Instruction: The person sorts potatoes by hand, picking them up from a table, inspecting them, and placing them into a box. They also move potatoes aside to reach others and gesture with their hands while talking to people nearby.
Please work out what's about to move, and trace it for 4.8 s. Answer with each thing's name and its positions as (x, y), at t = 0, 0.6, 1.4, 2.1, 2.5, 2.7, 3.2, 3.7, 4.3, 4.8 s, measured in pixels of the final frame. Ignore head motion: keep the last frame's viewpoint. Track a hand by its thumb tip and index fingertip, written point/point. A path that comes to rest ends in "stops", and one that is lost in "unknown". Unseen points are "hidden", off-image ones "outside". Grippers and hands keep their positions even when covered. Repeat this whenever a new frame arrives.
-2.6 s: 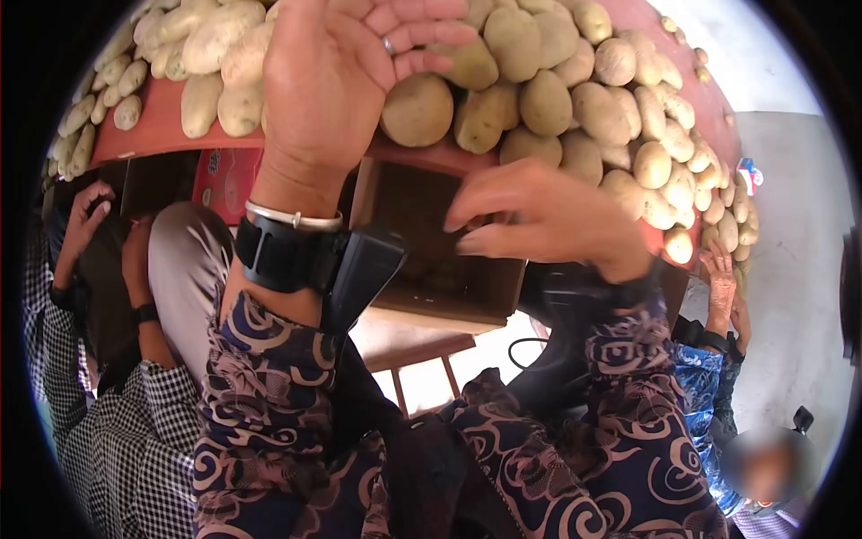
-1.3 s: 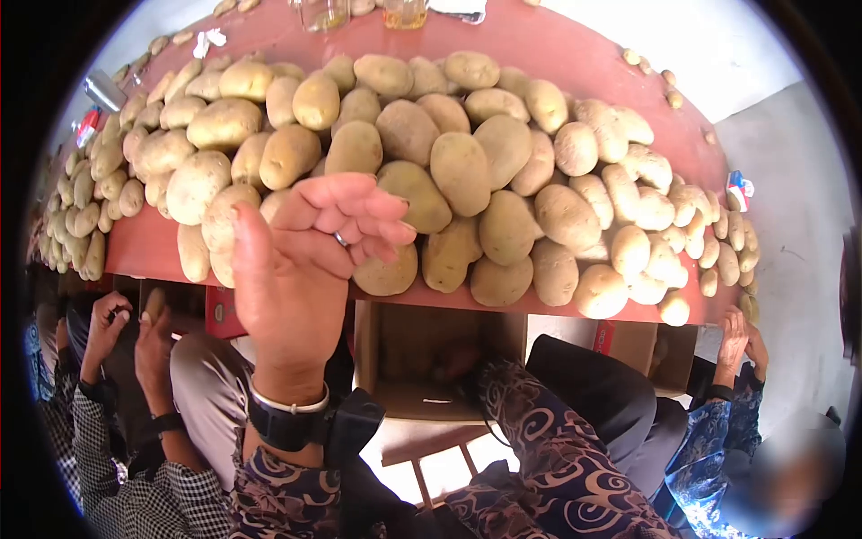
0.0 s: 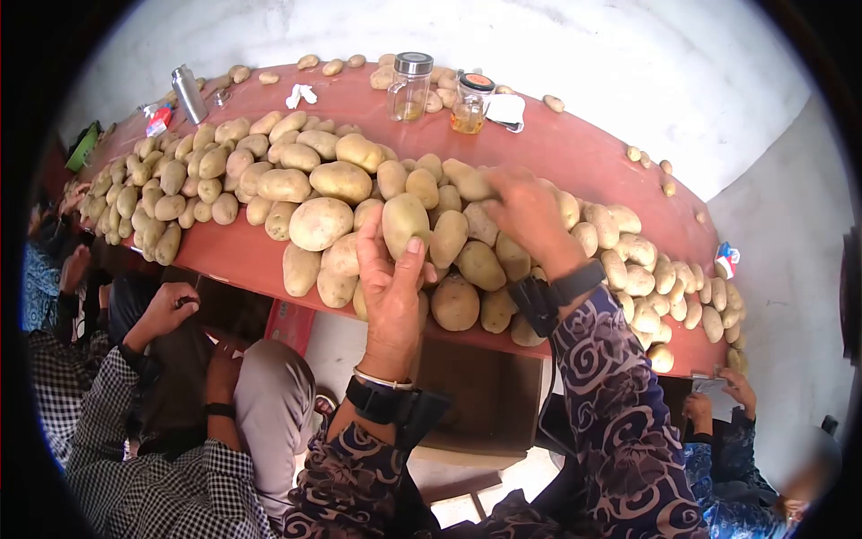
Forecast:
greenish oval potato: (405, 224) (429, 215) (372, 176) (362, 189) stops
long tan potato: (469, 179) (484, 188) stops
left hand: (411, 237)/(390, 204) (433, 227)/(412, 195) (359, 173)/(317, 164) (340, 187)/(315, 174) (282, 207)/(277, 200) (203, 274)/(207, 263) (193, 303)/(191, 301) (191, 301)/(188, 299) (195, 303)/(192, 301) (226, 246)/(224, 247)
right hand: (496, 196)/(491, 177) (481, 387)/(483, 375) (484, 416)/(483, 403) (492, 418)/(489, 401) (491, 416)/(487, 400) (499, 406)/(495, 390) (487, 412)/(488, 401) (408, 411)/(400, 401) (411, 408)/(402, 399) (454, 430)/(440, 419)

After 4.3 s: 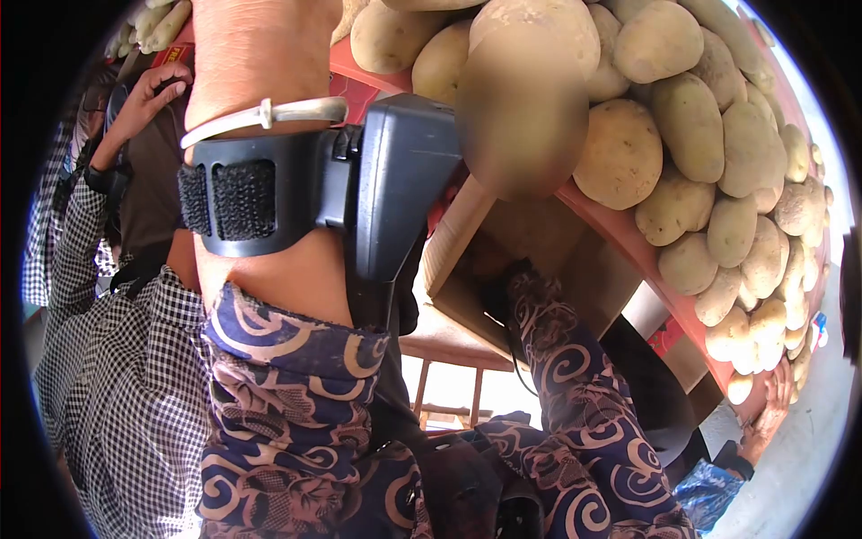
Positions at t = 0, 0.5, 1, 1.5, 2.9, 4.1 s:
plump tan potato: hidden (489, 289) (714, 253) hidden hidden hidden
left hand: (180, 83)/(179, 81) outside unknown
right hand: (454, 248)/(447, 230) (496, 315)/(485, 290) (719, 376)/(801, 165) unknown

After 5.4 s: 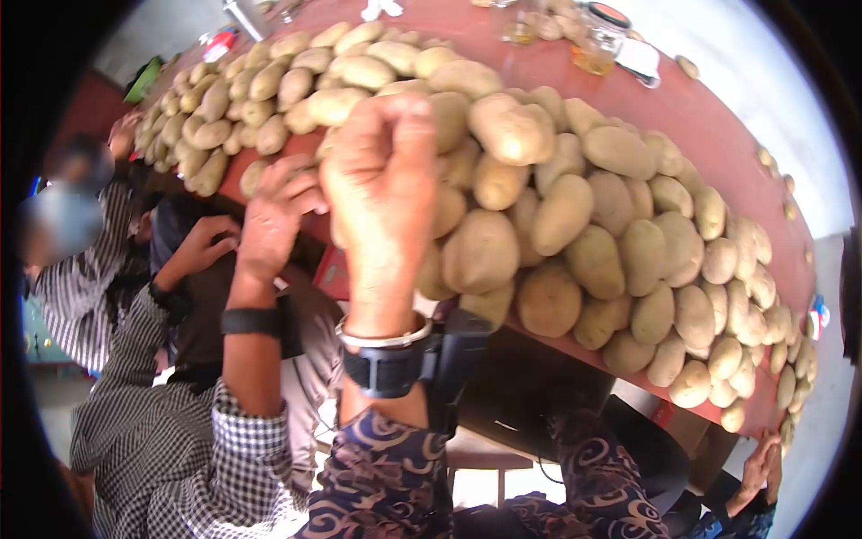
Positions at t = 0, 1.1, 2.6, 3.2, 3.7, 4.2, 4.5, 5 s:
left hand: (421, 106)/(427, 108) (376, 106)/(377, 105) (456, 111)/(453, 102) (368, 121)/(367, 122) (348, 143)/(349, 139) (266, 167)/(286, 160) (363, 210)/(352, 187) (363, 283)/(342, 247)
right hand: (383, 238)/(389, 222) (501, 402)/(487, 386) (775, 295)/(787, 283) (802, 309)/(810, 296) (825, 350)/(834, 329) (832, 374)/(840, 350) unknown

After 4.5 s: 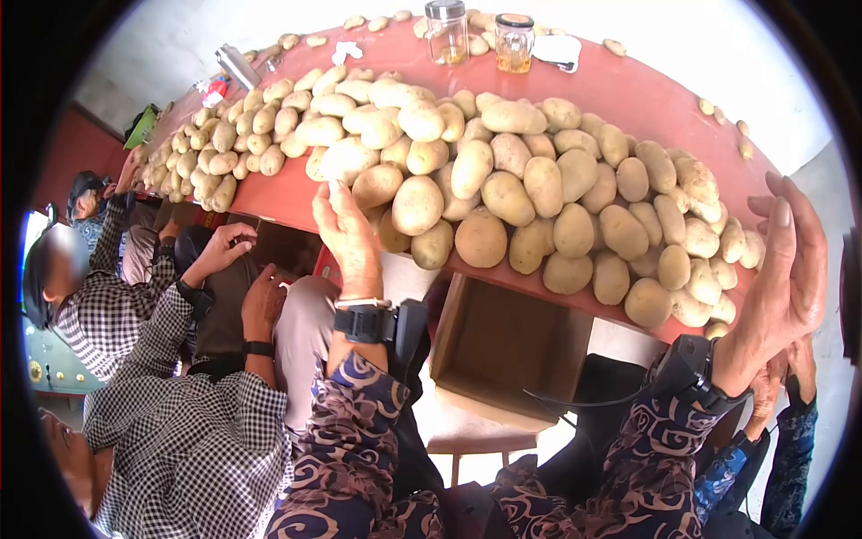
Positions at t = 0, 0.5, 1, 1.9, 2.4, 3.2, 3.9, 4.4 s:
left hand: (336, 185)/(331, 179) (334, 213)/(324, 206) (394, 384)/(391, 383) (414, 400)/(402, 395) (420, 395)/(406, 389) (412, 393)/(403, 386) (423, 405)/(414, 397) (409, 401)/(403, 396)
right hand: (783, 204)/(782, 182) (838, 291)/(841, 272) (706, 353)/(720, 345) (566, 399)/(570, 396) (564, 415)/(567, 410) (542, 395)/(552, 393) (534, 394)/(542, 389) (535, 389)/(541, 382)

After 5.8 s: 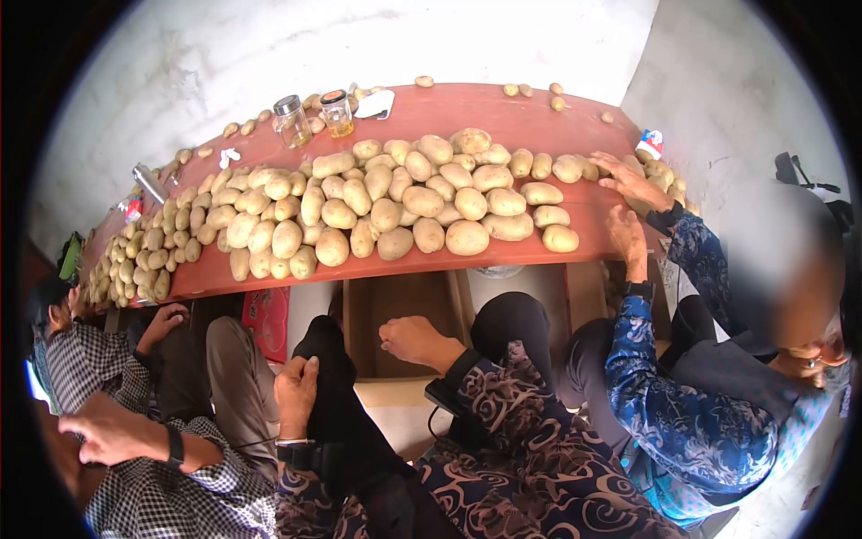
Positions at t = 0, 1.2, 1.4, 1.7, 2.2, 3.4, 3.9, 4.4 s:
small yellow potato: (471, 203) (471, 203) (465, 203) (472, 194) (398, 302) (383, 359) stops
yellow oval potato: (506, 202) (506, 202) (506, 202) (506, 202) (506, 202) hidden (496, 201) (431, 276)
right hand: (383, 348)/(390, 341) (457, 212)/(473, 186) (460, 217)/(471, 187) (465, 201)/(477, 175) (402, 302)/(393, 288) (475, 208)/(482, 193) (490, 211)/(502, 188) (426, 277)/(426, 267)

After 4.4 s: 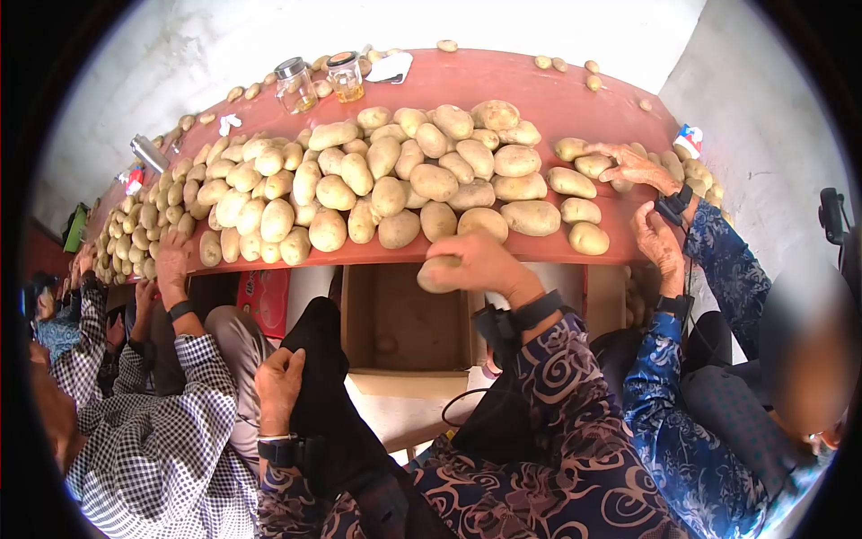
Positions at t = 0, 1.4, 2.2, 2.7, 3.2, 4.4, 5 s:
blotchy brown potato: (494, 115) (494, 115) (495, 121) (427, 295) (410, 294) hidden hidden
left hand: (300, 352)/(292, 366) (300, 348)/(290, 365) (299, 346)/(288, 364) (302, 346)/(292, 363) (302, 346)/(291, 365) (360, 362)/(331, 303) (352, 349)/(313, 309)
right hand: (432, 277)/(434, 263) (497, 155)/(503, 146) (501, 127)/(508, 107) (419, 288)/(423, 283) (469, 185)/(468, 175) (404, 359)/(383, 280) (405, 335)/(398, 280)

